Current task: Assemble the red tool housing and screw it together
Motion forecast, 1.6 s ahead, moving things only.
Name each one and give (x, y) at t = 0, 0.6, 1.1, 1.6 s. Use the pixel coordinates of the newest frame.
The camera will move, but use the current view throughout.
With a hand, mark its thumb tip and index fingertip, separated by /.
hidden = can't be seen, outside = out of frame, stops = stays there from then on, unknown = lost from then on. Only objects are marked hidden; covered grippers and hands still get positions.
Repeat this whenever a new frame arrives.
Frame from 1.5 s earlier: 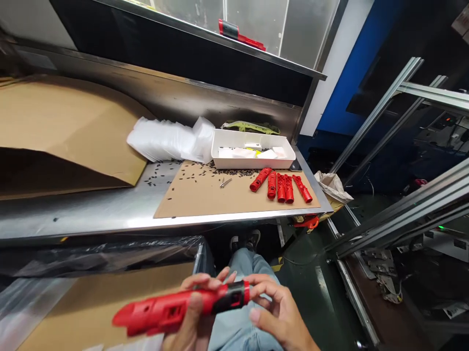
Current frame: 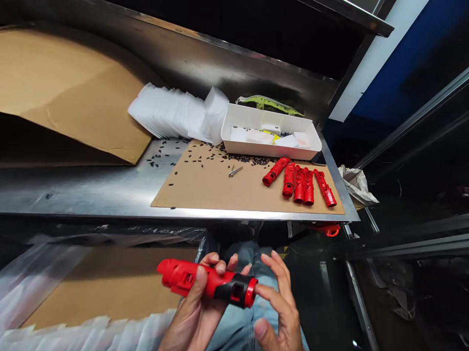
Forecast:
red and black tool housing: (207, 283) (207, 286) (194, 295) (168, 274)
left hand: (206, 267)/(212, 263) (206, 264)/(208, 266) (216, 274)/(197, 260) (160, 269)/(187, 249)
right hand: (255, 336)/(246, 298) (227, 329)/(229, 311) (279, 248)/(279, 251) (223, 169)/(230, 168)

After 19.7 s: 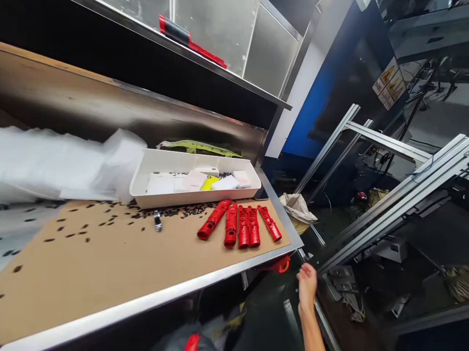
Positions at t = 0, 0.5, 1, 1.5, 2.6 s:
orange air blow gun: (280, 264) (320, 276) outside outside (284, 341)
right hand: (303, 259)/(302, 261) (321, 268)/(316, 263) outside outside outside

